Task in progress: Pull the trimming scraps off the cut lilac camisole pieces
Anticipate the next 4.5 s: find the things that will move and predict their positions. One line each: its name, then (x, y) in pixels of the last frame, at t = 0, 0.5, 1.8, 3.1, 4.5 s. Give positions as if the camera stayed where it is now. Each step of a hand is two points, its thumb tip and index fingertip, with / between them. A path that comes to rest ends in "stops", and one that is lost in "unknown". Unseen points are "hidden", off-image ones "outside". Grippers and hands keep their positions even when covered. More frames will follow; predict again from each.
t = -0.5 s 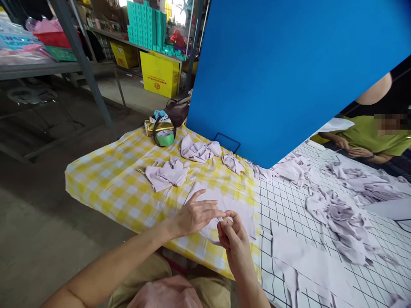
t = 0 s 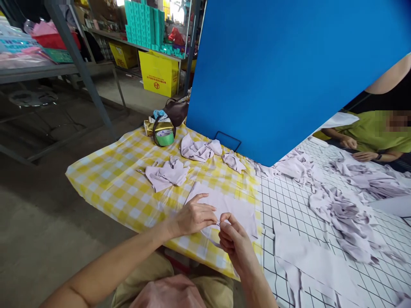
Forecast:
lilac camisole: (225, 210) (224, 209) (225, 210) (222, 212) (219, 226)
left hand: (216, 220)/(216, 224) (207, 215)/(208, 215) (207, 210)/(205, 211) (197, 186)/(197, 181) (178, 222)/(181, 229)
right hand: (220, 221)/(222, 222) (214, 215)/(212, 219) (214, 210)/(209, 213) (250, 222)/(249, 217) (251, 256)/(246, 255)

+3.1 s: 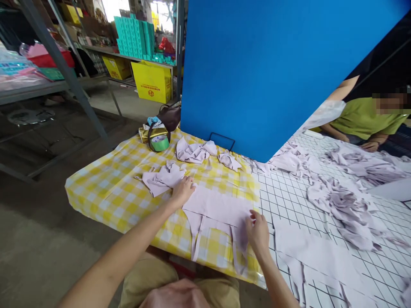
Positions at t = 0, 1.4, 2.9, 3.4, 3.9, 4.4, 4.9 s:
lilac camisole: (218, 211) (213, 224) (323, 269) (311, 260) (318, 263) stops
lilac camisole: (162, 179) (162, 179) (162, 179) (162, 179) (162, 179) (170, 178) (193, 214)
left hand: (194, 188)/(194, 183) (176, 226)/(180, 232) (282, 232)/(279, 238) (277, 224)/(271, 229) (207, 197)/(209, 188) (167, 186)/(168, 184) (193, 237)/(195, 227)
right hand: (248, 219)/(247, 214) (252, 254)/(247, 253) (372, 269)/(381, 285) (355, 259)/(353, 267) (325, 241)/(330, 231) (210, 211)/(204, 204) (212, 226)/(201, 218)

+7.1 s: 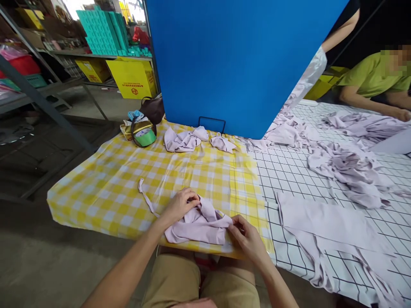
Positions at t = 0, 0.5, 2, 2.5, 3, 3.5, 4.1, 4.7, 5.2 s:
lilac camisole: (200, 224) (206, 224) (228, 188) (241, 214) (238, 171) (207, 209) (207, 209) (213, 198) (209, 216)
left hand: (199, 200)/(199, 205) (203, 227)/(201, 228) (174, 156)/(172, 162) (199, 227)/(201, 221) (173, 146)/(172, 152) (174, 217)/(174, 218) (170, 204)/(177, 204) (180, 181)/(183, 179) (211, 199)/(209, 198)
right hand: (229, 223)/(232, 228) (228, 221)/(232, 227) (263, 166)/(266, 175) (327, 153)/(311, 162) (300, 152)/(301, 156) (233, 240)/(234, 248) (243, 226)/(238, 224) (247, 204)/(251, 203) (224, 207)/(222, 203)

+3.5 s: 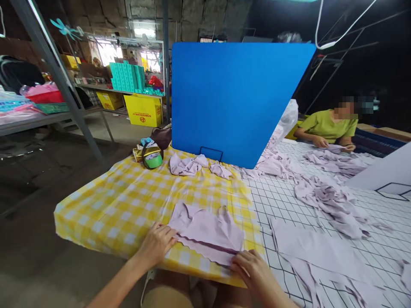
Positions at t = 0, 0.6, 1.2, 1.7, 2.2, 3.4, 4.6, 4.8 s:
lilac camisole: (207, 232) (207, 231) (213, 220) (209, 240) (222, 264) (225, 263) (221, 246) (211, 240)
left hand: (176, 237)/(176, 238) (173, 223)/(179, 224) (183, 202)/(186, 200) (211, 220)/(209, 219) (223, 236)/(218, 245) (190, 219)/(176, 224) (189, 235)/(191, 236) (196, 240)/(197, 240)
right hand: (232, 262)/(233, 272) (241, 249)/(236, 247) (244, 227)/(247, 226) (223, 230)/(221, 226) (230, 233)/(227, 247) (268, 252)/(287, 273) (255, 248)/(251, 257) (218, 236)/(217, 239)

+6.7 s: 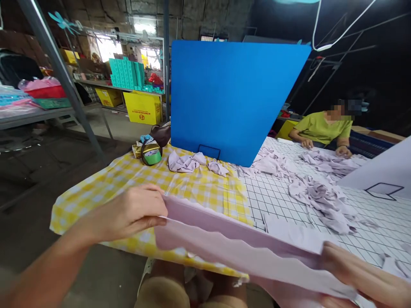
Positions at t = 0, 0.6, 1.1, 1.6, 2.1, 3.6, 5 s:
lilac camisole: (247, 252) (219, 243) (213, 224) (209, 219) (209, 217) stops
left hand: (165, 220)/(162, 228) (180, 219)/(172, 225) (188, 196)/(185, 201) (186, 197)/(189, 194) (197, 278)/(195, 273) (186, 213)/(189, 203) (230, 251)/(234, 235)

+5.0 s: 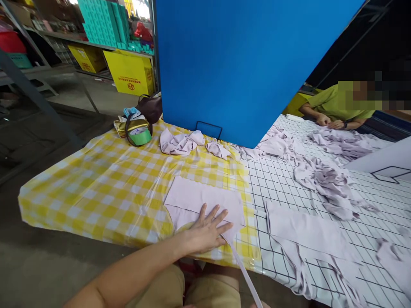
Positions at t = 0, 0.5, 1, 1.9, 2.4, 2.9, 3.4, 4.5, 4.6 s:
left hand: (228, 243)/(233, 225) (226, 241)/(233, 225) (226, 242)/(233, 226) (230, 236)/(227, 243) (223, 230)/(217, 234) (219, 216)/(219, 218) stops

